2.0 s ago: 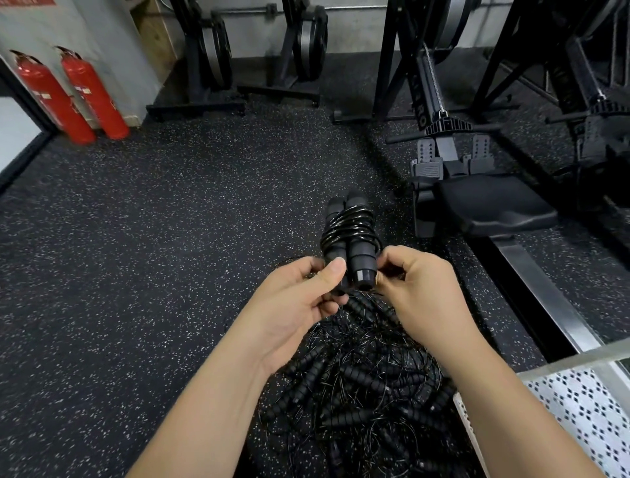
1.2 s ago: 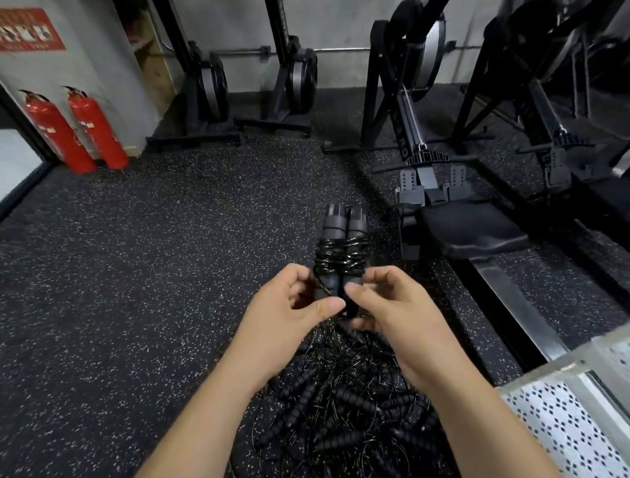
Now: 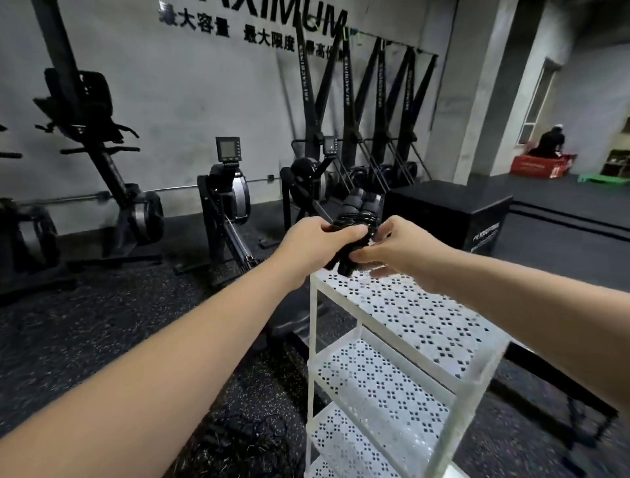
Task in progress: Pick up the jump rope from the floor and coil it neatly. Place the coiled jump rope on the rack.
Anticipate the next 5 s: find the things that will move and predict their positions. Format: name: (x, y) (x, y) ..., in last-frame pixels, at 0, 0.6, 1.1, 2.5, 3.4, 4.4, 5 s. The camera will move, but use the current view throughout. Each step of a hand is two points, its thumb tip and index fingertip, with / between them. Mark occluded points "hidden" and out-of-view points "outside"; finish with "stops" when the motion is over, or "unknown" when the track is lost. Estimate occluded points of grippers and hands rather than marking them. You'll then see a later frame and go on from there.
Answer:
black jump rope with foam handles: (357, 223) (369, 257) (348, 267) hidden hidden hidden hidden
black jump rope with foam handles: hidden hidden hidden outside outside (151, 418) (152, 420)
left hand: (368, 223)/(342, 245) (370, 262)/(347, 239) (347, 256)/(331, 241) outside outside (148, 434)/(146, 411) (126, 429)/(130, 431)
right hand: (352, 257)/(371, 243) (387, 291)/(380, 285) (363, 255)/(361, 253) outside outside (145, 411)/(143, 421) (136, 411)/(108, 404)

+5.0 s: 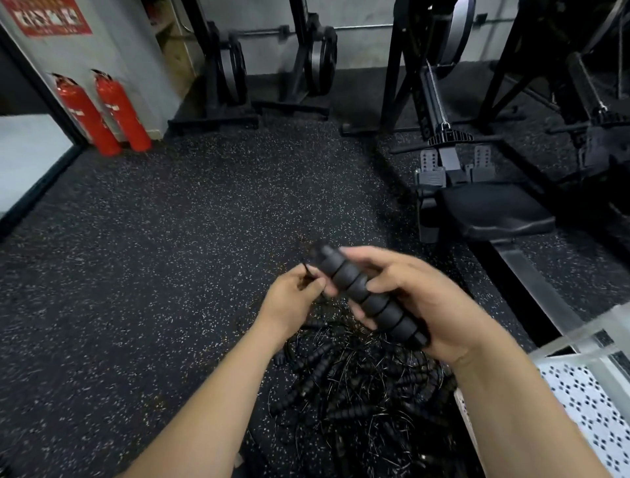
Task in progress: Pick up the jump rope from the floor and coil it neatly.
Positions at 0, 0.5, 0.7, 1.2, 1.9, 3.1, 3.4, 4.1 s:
black jump rope with foam handles: (366, 293) (396, 261) (367, 271) (336, 288) (419, 249) (350, 289) (398, 263) (383, 290)
left hand: (325, 284)/(327, 287) (332, 265)/(340, 273) (322, 245)/(332, 250) (291, 236)/(301, 238) (357, 330)/(355, 338) (281, 240)/(298, 262) (352, 279)/(371, 314) (338, 273)/(352, 279)
right hand: (371, 283)/(332, 256) (375, 248)/(364, 234) (349, 286)/(345, 262) (316, 304)/(321, 298) (395, 241)/(401, 229) (331, 308)/(332, 300) (366, 258)/(372, 248) (364, 301)/(356, 286)

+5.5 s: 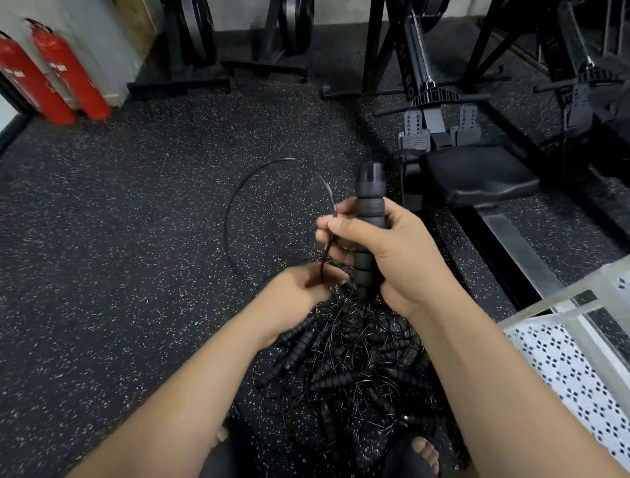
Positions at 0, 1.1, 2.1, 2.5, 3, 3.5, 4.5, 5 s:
black jump rope with foam handles: (368, 231) (313, 279) (384, 245) (324, 280) (351, 245) (398, 231) (340, 256) (392, 226)
left hand: (327, 294)/(346, 279) (238, 200)/(258, 213) (332, 253)/(345, 263) (276, 214)/(294, 216) (294, 256)/(311, 251) (354, 309)/(357, 307) (265, 222)/(278, 225) (360, 319)/(364, 312)
right hand: (331, 225)/(342, 210) (295, 303)/(292, 288) (357, 244)/(354, 225) (306, 299)/(296, 283) (315, 253)/(320, 237) (369, 209)/(379, 202) (319, 278)/(325, 263) (354, 213)/(367, 203)

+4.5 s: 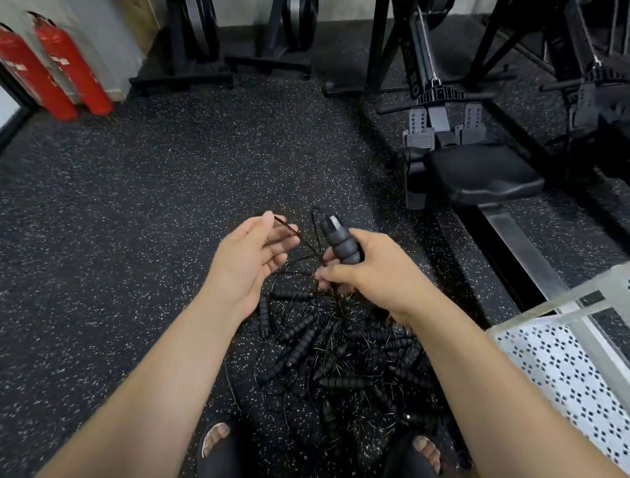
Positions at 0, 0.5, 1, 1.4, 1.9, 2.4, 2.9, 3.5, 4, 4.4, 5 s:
black jump rope with foam handles: (346, 254) (399, 225) (396, 236) (349, 260) (367, 239) (397, 224) (371, 250) (331, 263) (390, 236) (417, 235) (340, 260)
left hand: (271, 219)/(284, 222) (365, 318)/(369, 311) (352, 276)/(353, 283) (306, 226)/(310, 232) (316, 258)/(328, 248) (355, 303)/(357, 299) (317, 239)/(331, 245) (280, 206)/(295, 214) (349, 313)/(370, 329) (360, 286)/(369, 332) (319, 234)/(332, 224)
right hand: (325, 276)/(331, 261) (363, 211)/(376, 201) (359, 224)/(371, 213) (326, 275)/(324, 260) (334, 250)/(343, 236) (364, 210)/(375, 198) (341, 255)/(343, 235) (301, 279)/(306, 262) (357, 228)/(364, 212) (392, 214)/(405, 204) (367, 209)/(352, 232)

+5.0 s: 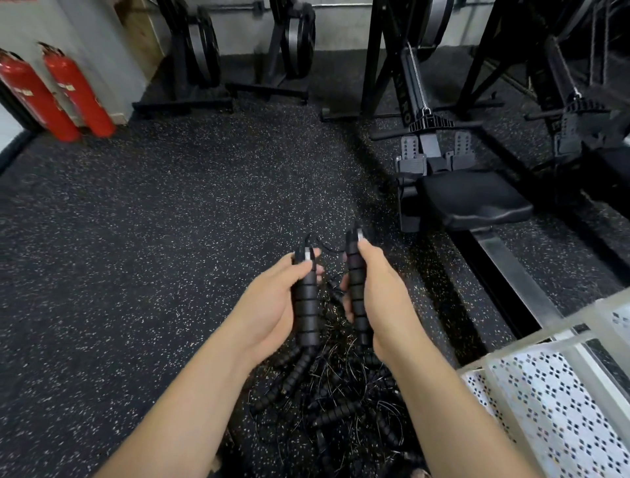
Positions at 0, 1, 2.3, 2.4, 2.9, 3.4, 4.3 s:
black jump rope with foam handles: (333, 291) (307, 265) (331, 241) (329, 241) (334, 272) (303, 291) (311, 342)
left hand: (311, 265)/(325, 255) (294, 252)/(306, 242) (308, 259)/(313, 293) (309, 264)/(316, 291) (311, 283)/(302, 300) (282, 277)/(284, 286) (306, 280)/(290, 289)
right hand: (358, 242)/(344, 263) (297, 266)/(305, 237) (315, 289)/(320, 248) (313, 287)/(318, 246) (350, 309)/(344, 265) (329, 356)/(299, 308) (354, 387)/(330, 345)

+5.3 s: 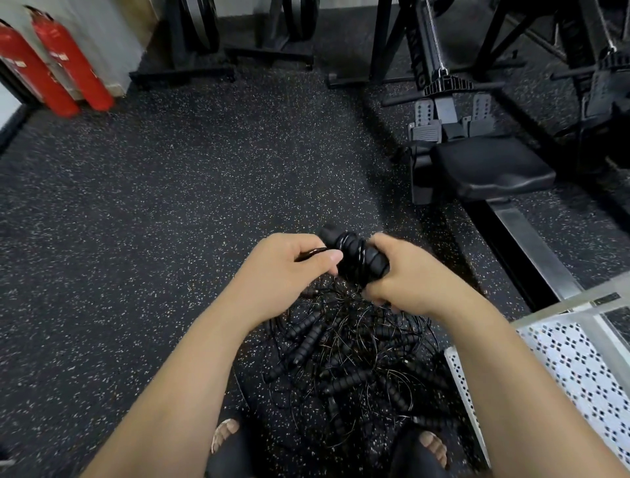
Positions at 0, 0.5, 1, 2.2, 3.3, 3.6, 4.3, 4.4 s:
black jump rope with foam handles: (354, 256) (322, 289) (357, 220) (334, 241) (315, 324) (333, 240) (351, 252) (342, 274)
left hand: (338, 251)/(332, 273) (317, 247)/(309, 256) (342, 262)/(336, 285) (301, 263)/(302, 275) (320, 257)/(314, 265) (305, 266)/(316, 283) (341, 262)/(331, 281) (339, 264)/(325, 275)
right hand: (375, 295)/(368, 267) (352, 342)/(321, 299) (354, 266)/(373, 231) (353, 287)/(347, 257) (357, 339)/(339, 314) (365, 274)/(352, 254) (368, 276)/(371, 257) (360, 292)/(359, 272)

